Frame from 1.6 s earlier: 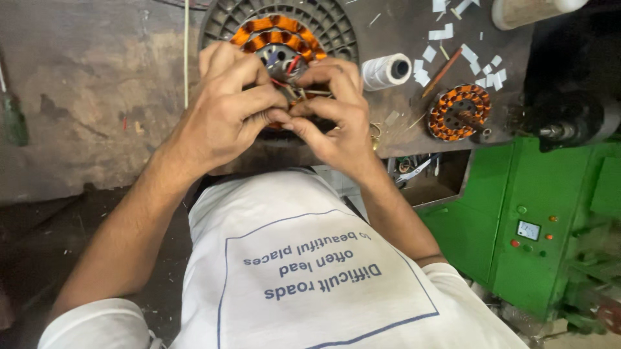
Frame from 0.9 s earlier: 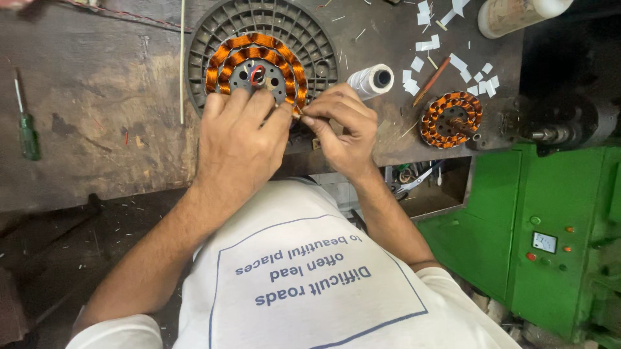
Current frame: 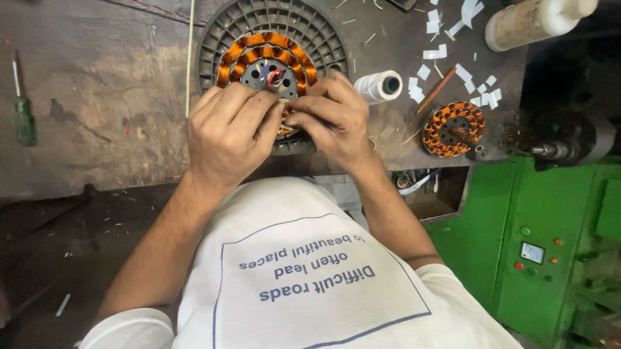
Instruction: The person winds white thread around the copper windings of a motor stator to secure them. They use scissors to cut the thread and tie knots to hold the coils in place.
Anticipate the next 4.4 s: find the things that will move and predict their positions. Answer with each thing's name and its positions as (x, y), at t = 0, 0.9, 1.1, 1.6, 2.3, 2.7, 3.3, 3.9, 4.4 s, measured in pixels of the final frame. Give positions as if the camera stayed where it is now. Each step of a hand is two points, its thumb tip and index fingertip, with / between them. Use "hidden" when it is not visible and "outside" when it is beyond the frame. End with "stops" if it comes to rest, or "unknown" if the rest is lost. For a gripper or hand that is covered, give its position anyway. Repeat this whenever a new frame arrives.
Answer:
large copper-wound stator with lead wires: (267, 83) (275, 81) (275, 77) (264, 76) (270, 84) (274, 87) (290, 90) (288, 90) (279, 90)
left hand: (279, 103)/(272, 96) (286, 123)/(296, 117) (287, 121)/(301, 113) (287, 119)/(290, 112) (296, 147)/(232, 66) (294, 136)/(240, 73) (311, 86)/(316, 72) (308, 65)/(278, 61) (297, 49)/(280, 61)
right hand: (290, 117)/(294, 102) (314, 128)/(311, 116) (310, 124)/(312, 113) (302, 124)/(304, 107) (312, 103)/(315, 82) (298, 115)/(306, 109) (305, 102)/(306, 97) (298, 102)/(303, 92) (297, 105)/(299, 92)

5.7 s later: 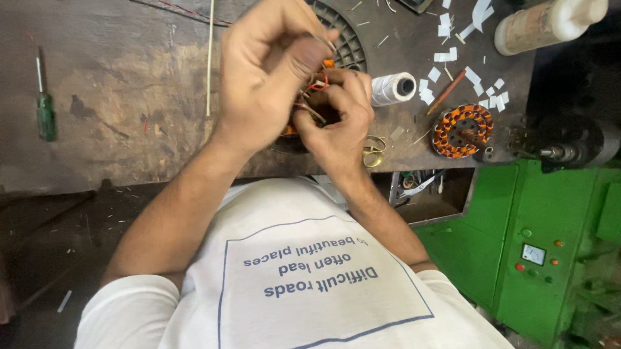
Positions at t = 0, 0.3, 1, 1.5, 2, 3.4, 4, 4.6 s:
large copper-wound stator with lead wires: (301, 89) (298, 88) (299, 79) (297, 88) (295, 90) (285, 82) (281, 69) (281, 69)
white thread spool: (392, 89) (392, 89) (392, 89) (392, 89) (392, 89) (392, 89) (382, 95) (291, 197)
left hand: (325, 49)/(320, 61) (300, 31)/(303, 35) (306, 57)/(304, 54) (331, 58)/(298, 56) (300, 43)/(297, 63) (294, 82)/(292, 64) (209, 149)/(185, 139) (281, 246)/(273, 178)
right hand: (303, 103)/(313, 96) (302, 113)/(312, 97) (311, 97)/(309, 81) (303, 103)/(308, 91) (303, 96)/(309, 89) (277, 125)/(310, 76) (361, 103)/(383, 75) (327, 221)/(326, 197)

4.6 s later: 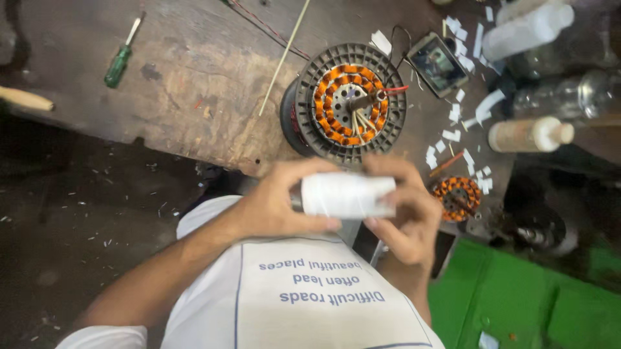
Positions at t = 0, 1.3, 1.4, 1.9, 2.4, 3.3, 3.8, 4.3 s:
white thread spool: (344, 196) (315, 212) (326, 175) (370, 128) (451, 238) (444, 139) (439, 140) (439, 140)
gold-handled scissors: (348, 169) (348, 169) (348, 169) (348, 169) (348, 169) (348, 169) (340, 179) (392, 177)
length of white thread: hidden (362, 208) (374, 209) (448, 219) (413, 191) (368, 154) (362, 145) (352, 159)
left hand: (330, 231)/(340, 173) (292, 217)/(319, 179) (309, 198)/(328, 156) (357, 164)/(350, 121) (426, 231)/(431, 214) (312, 177)/(315, 184) (299, 168)/(298, 173) (284, 189)/(286, 186)
right hand: (374, 222)/(384, 199) (379, 205)/(376, 203) (390, 217)/(389, 214) (510, 298)/(505, 299) (458, 268)/(488, 216) (436, 147)/(467, 128) (374, 205)/(374, 192) (409, 189)/(385, 198)

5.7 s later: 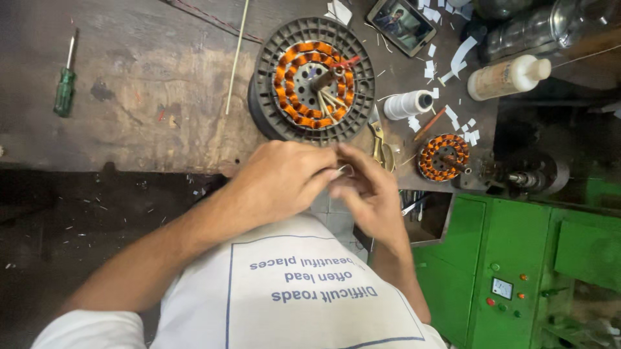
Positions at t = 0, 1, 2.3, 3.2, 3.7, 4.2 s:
large copper-wound stator with lead wires: (313, 84) (297, 117) (311, 108) hidden hidden (208, 101)
length of white thread: (343, 170) (329, 108) hidden hidden hidden hidden
left hand: (335, 175)/(330, 172) (299, 135)/(312, 117) (303, 137)/(302, 129) unknown
right hand: (333, 191)/(340, 149) (341, 100)/(339, 94) (336, 124)/(332, 114) unknown

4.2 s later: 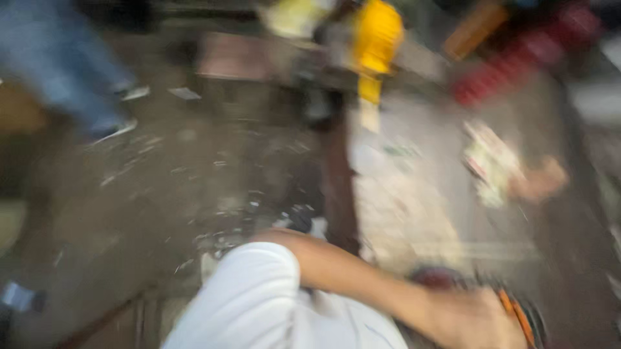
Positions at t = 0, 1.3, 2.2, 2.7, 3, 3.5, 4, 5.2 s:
large copper-wound stator with lead wires: (506, 318) outside outside outside outside outside outside outside
left hand: (538, 348)/(537, 348) outside outside outside outside outside outside outside
right hand: (514, 309)/(537, 299) outside outside outside outside outside outside outside

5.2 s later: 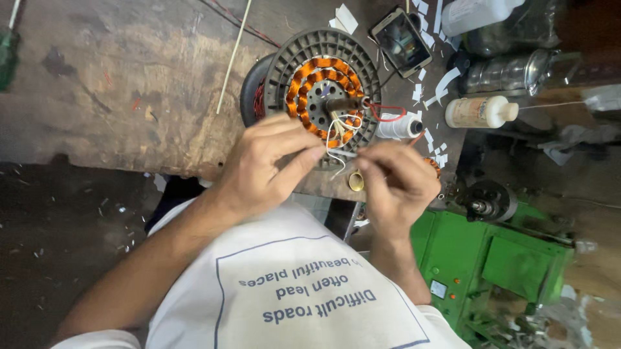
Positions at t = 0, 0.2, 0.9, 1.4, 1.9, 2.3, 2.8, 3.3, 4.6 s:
large copper-wound stator with lead wires: (324, 101) (324, 101) (322, 99) (391, 84) (366, 89) (344, 84) (381, 129) (367, 129) (343, 86)
length of white thread: (337, 145) (337, 140) (339, 134) (340, 134) (379, 115) (429, 153) (326, 175) (367, 137) (343, 126)
left hand: (318, 151)/(318, 147) (298, 139)/(296, 126) (334, 125)/(321, 56) (361, 11)/(397, 19) (340, 8)/(405, 18) (319, 13)/(382, 29) (443, 118)/(451, 78) (318, 94)/(302, 122) (341, 124)/(339, 123)
right hand: (361, 158)/(364, 154) (366, 130)/(371, 128) (335, 147)/(365, 118) (402, 145)/(414, 129) (366, 132)/(382, 122) (550, 168)/(551, 174) (325, 180)/(333, 125) (376, 149)/(354, 143) (320, 167)/(322, 155)

